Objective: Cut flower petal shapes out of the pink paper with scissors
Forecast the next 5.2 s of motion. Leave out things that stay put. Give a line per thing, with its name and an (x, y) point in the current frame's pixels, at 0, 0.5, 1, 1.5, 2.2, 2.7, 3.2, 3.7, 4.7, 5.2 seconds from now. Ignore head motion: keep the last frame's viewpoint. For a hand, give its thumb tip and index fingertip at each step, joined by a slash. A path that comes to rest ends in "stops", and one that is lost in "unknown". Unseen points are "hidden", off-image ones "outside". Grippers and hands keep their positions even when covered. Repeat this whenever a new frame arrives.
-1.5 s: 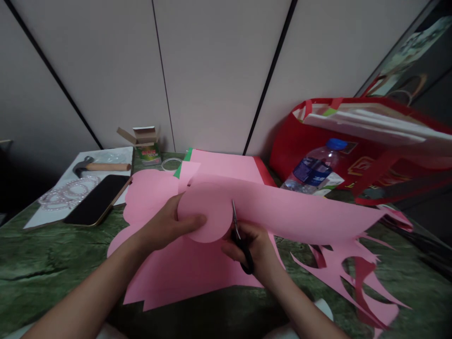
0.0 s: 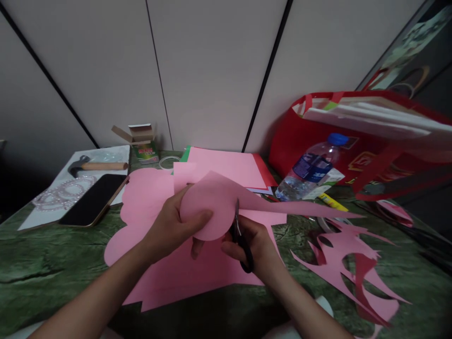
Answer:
round pink paper petal: (208, 212) (209, 212) (207, 210) (209, 212) (209, 212) (209, 212) (209, 212) (206, 209) (204, 206) (206, 197)
left hand: (214, 213)/(212, 199) (214, 213)/(211, 194) (213, 210)/(209, 193) (214, 214)/(212, 195) (215, 217)/(215, 198) (215, 218)/(215, 192) (213, 216)/(213, 192) (212, 210)/(209, 190) (205, 205)/(204, 187) (202, 194)/(207, 194)

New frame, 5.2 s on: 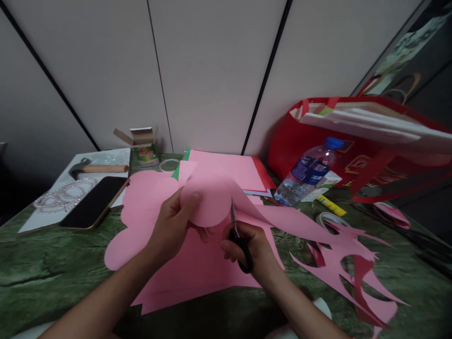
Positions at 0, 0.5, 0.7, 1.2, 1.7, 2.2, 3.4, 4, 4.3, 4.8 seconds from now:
round pink paper petal: (207, 200) (212, 207) (213, 208) (212, 208) (212, 208) (211, 208) (211, 204) (207, 202) (210, 208) (210, 210)
pink paper sheet: (254, 211) (260, 210) (260, 212) (260, 212) (259, 212) (260, 211) (258, 209) (257, 210) (256, 208) (221, 258)
left hand: (203, 196)/(207, 197) (221, 220)/(214, 204) (222, 221)/(215, 205) (222, 220)/(216, 204) (222, 222)/(215, 203) (222, 221)/(214, 201) (218, 214)/(206, 184) (217, 208)/(219, 231) (219, 220)/(216, 243) (219, 224)/(216, 249)

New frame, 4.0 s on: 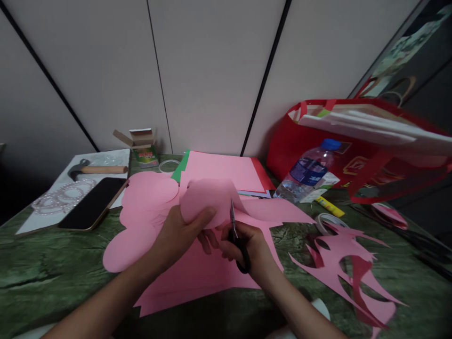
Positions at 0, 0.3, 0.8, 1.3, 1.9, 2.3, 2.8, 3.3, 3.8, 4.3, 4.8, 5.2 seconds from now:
round pink paper petal: (206, 203) (209, 209) (209, 211) (209, 211) (208, 210) (207, 208) (207, 207) (206, 207) (209, 212) stops
pink paper sheet: (256, 211) (255, 209) (220, 259) (217, 264) stops
left hand: (216, 209)/(218, 232) (218, 221)/(215, 245) (218, 225)/(215, 250) (220, 224)/(216, 248) (218, 225)/(215, 248) (217, 220)/(212, 244) (215, 217)/(209, 242) (216, 217)/(204, 240) (218, 225)/(205, 245) stops

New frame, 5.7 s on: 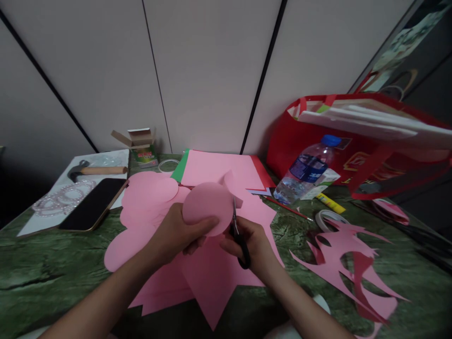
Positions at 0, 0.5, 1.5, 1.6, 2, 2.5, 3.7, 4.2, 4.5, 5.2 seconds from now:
black-handled scissors: (237, 234) (237, 235) (236, 236) (236, 236) (237, 235) (237, 235) (237, 235) (242, 228) (251, 226) (247, 228)
left hand: (215, 221)/(202, 240) (213, 216)/(200, 237) (210, 209)/(196, 234) (211, 209)/(196, 233) (214, 218)/(201, 233) (214, 216)/(203, 232) (211, 209)/(197, 228) (211, 206)/(195, 234) (220, 212)/(217, 243) (213, 208)/(211, 221)
right hand: (217, 240)/(231, 238) (216, 241)/(227, 239) (214, 242)/(227, 242) (214, 243)/(226, 243) (216, 244)/(229, 239) (216, 242)/(229, 238) (219, 240)/(226, 240) (224, 231)/(232, 235) (227, 226)/(234, 221) (226, 228)/(232, 225)

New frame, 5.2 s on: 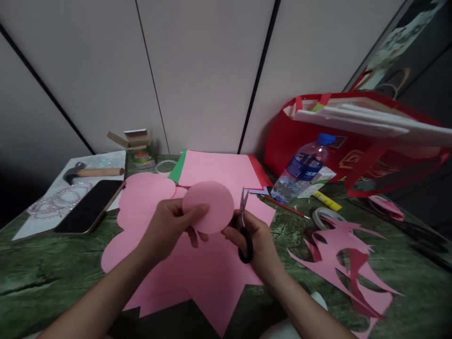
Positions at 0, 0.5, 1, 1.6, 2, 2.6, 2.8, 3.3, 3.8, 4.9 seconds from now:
black-handled scissors: (243, 228) (236, 233) (237, 234) (246, 225) (251, 223) (236, 231) (235, 233) stops
left hand: (209, 208)/(208, 222) (209, 210)/(207, 222) (211, 211)/(208, 223) (211, 212)/(206, 225) (212, 216)/(204, 231) (213, 211)/(212, 235) (213, 212)/(211, 237) (214, 215)/(210, 240) (214, 216)/(209, 242) (212, 212)/(206, 239)
right hand: (223, 228)/(228, 225) (216, 241)/(225, 236) (216, 239)/(228, 237) (226, 225)/(230, 223) (231, 220)/(236, 216) (217, 235)/(222, 231) (215, 239)/(221, 234) (215, 240)/(223, 236) stops

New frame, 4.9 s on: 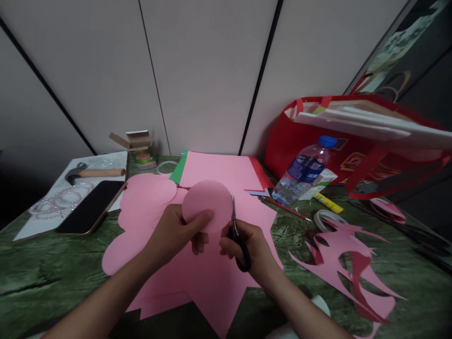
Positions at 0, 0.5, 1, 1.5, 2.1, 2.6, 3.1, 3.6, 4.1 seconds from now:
black-handled scissors: (237, 236) (237, 237) (236, 237) (235, 237) (252, 221) (255, 222) (241, 234) (252, 227) (233, 241)
round pink paper petal: (208, 206) (206, 205) (205, 203) (205, 205) (212, 209) (214, 215) (214, 210) (212, 216) (202, 214)
left hand: (214, 213)/(208, 240) (212, 212)/(202, 241) (210, 212)/(196, 239) (211, 215)/(195, 243) (212, 217)/(196, 235) (211, 225)/(193, 237) (210, 207)/(208, 223) (215, 212)/(214, 227) (209, 210)/(204, 230)
right hand: (217, 240)/(225, 241) (219, 241)/(225, 243) (218, 242)/(225, 245) (216, 243)/(224, 242) (235, 217)/(239, 216) (236, 217)/(241, 213) (219, 235)/(227, 236) (230, 223)/(236, 219) (213, 249)/(220, 244)

